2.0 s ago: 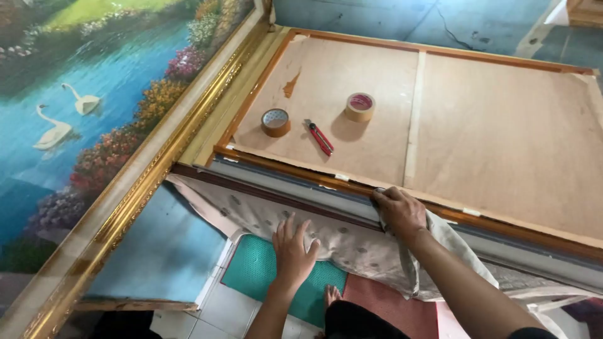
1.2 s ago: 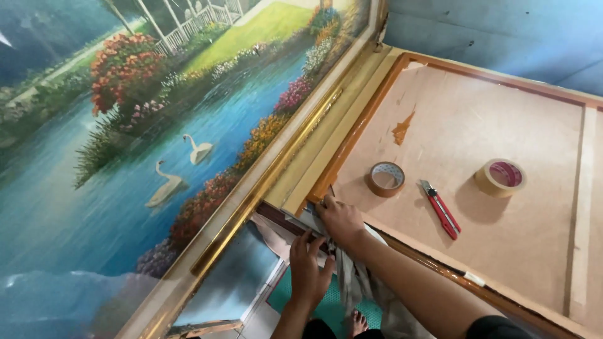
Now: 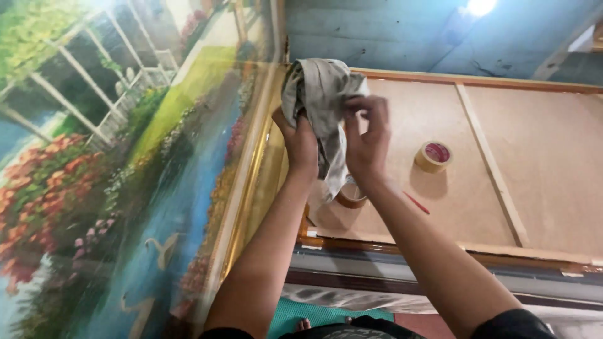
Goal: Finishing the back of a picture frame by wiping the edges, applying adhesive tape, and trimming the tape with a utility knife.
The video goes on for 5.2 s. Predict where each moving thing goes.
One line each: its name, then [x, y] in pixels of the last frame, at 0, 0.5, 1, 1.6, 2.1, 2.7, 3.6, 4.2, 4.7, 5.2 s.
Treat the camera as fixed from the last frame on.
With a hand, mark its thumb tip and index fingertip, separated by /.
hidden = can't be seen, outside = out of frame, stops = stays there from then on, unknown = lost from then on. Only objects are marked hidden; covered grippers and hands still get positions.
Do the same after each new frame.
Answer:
grey cloth rag: [322, 104] [322, 151] stops
brown packing tape roll: [351, 193] [356, 190] [383, 198] [473, 220] [509, 244] [494, 245] outside outside stops
left hand: [305, 113]/[292, 105] [312, 182]/[298, 175] [372, 191]/[378, 201] [515, 234]/[520, 212] [543, 235]/[552, 240] [521, 262]/[522, 237] outside outside outside outside
right hand: [349, 110]/[350, 102] [352, 203]/[354, 194] [410, 198]/[400, 194] [511, 245]/[509, 215] [553, 260]/[560, 246] outside outside outside outside outside

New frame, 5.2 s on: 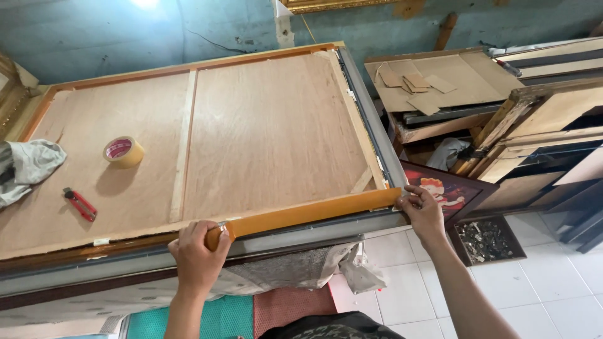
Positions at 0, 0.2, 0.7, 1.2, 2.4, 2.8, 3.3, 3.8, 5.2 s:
brown packing tape roll: [219, 235] [219, 235] [219, 231] [216, 233] [221, 228] [221, 229] [205, 218] [208, 220] [216, 223]
left hand: [224, 235]/[220, 236] [225, 236]/[220, 235] [228, 233]/[221, 234] [231, 237]/[221, 234] [230, 230]/[223, 227] [229, 230]/[220, 227] [212, 204]/[209, 206] [217, 210]/[214, 213] [227, 216]/[214, 220]
right hand: [397, 200]/[404, 189] [394, 199]/[402, 189] [395, 198]/[401, 190] [395, 197]/[401, 191] [394, 185]/[394, 186] [393, 185]/[394, 188] [395, 185]/[396, 184] [396, 184]/[398, 185] [393, 196]/[391, 185]

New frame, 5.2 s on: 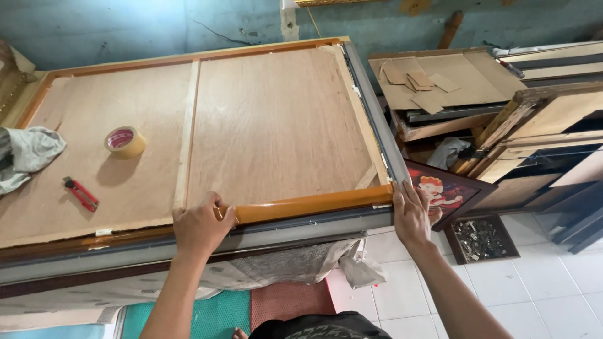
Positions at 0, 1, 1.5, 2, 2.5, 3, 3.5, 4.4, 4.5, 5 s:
brown packing tape roll: [221, 216] outside outside outside outside outside outside outside outside outside
left hand: [232, 209]/[219, 213] outside outside outside outside outside outside outside outside outside
right hand: [397, 192]/[395, 181] [162, 238]/[169, 218] [26, 253]/[37, 234] outside outside outside outside outside outside [25, 199]/[24, 181]

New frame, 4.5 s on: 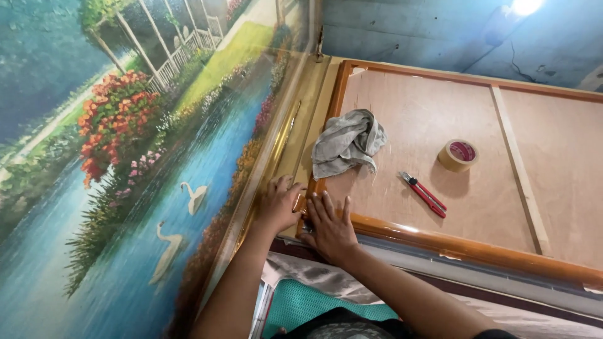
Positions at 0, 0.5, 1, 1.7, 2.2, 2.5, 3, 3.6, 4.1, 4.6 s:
grey cloth rag: [348, 142] [348, 142] [348, 142] [348, 142] [348, 142] [348, 142] [338, 148] [585, 176] [488, 290] [397, 268]
brown packing tape roll: [299, 202] [289, 198] [291, 196] [290, 195] [343, 187] [380, 184] stops
red utility knife: [424, 194] [424, 194] [355, 217] [313, 246] [400, 187] [427, 196] stops
left hand: [300, 212]/[304, 187] [307, 204]/[281, 179] [304, 201]/[285, 180] [305, 199]/[288, 180] [364, 191]/[350, 194] [395, 199]/[394, 190] [341, 213]/[333, 194] [563, 329]/[532, 203] [345, 251]/[337, 217] [341, 248]/[310, 212]
right hand: [301, 237]/[308, 201] [397, 190]/[399, 173] [347, 212]/[346, 222] [304, 236]/[308, 244] [404, 193]/[406, 191] [427, 187]/[427, 181] [364, 136]/[359, 126] outside/[567, 193] [461, 253]/[468, 246] [351, 233]/[344, 212]

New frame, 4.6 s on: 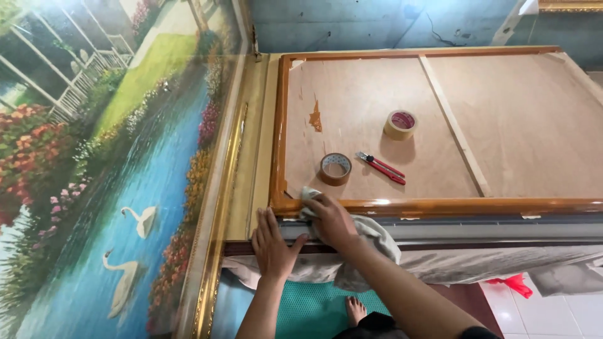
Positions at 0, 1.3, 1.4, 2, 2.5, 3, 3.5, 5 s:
grey cloth rag: [363, 240] [338, 246] [341, 247] [283, 227] [402, 246] [375, 229] [474, 237] [575, 238]
left hand: [306, 234]/[270, 207] [296, 241]/[263, 210] [296, 239]/[260, 208] [299, 246]/[264, 220] [303, 242]/[264, 215] [305, 240]/[266, 215] [406, 235]/[390, 201] [546, 231]/[540, 194]
right hand: [314, 218]/[302, 200] [324, 217]/[311, 212] [332, 219]/[319, 213] [266, 217]/[259, 215] [406, 231]/[395, 215] [367, 230]/[358, 201] [478, 231]/[481, 196] [572, 222]/[575, 198]

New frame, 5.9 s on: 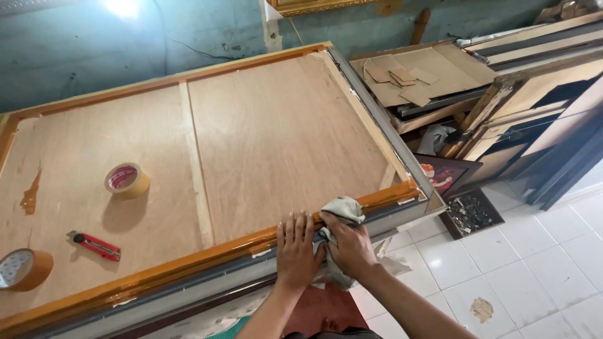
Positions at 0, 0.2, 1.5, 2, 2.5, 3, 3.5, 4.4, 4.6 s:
grey cloth rag: [339, 235] [377, 236] [379, 231] [247, 255] [274, 263] [201, 291] [253, 268] [394, 216] [414, 213]
left hand: [325, 241]/[311, 215] [324, 239]/[320, 214] [268, 246]/[265, 237] [178, 282]/[178, 265] [173, 291]/[162, 266] [165, 295]/[149, 268] [221, 287]/[205, 256] [386, 221]/[378, 190] [391, 206]/[376, 187]
right hand: [329, 243]/[321, 213] [376, 213]/[370, 191] [373, 210]/[368, 198] [231, 259]/[221, 251] [272, 259]/[258, 232] [198, 290]/[176, 262] [249, 271]/[234, 238] [397, 216]/[393, 186] [416, 196]/[414, 176]

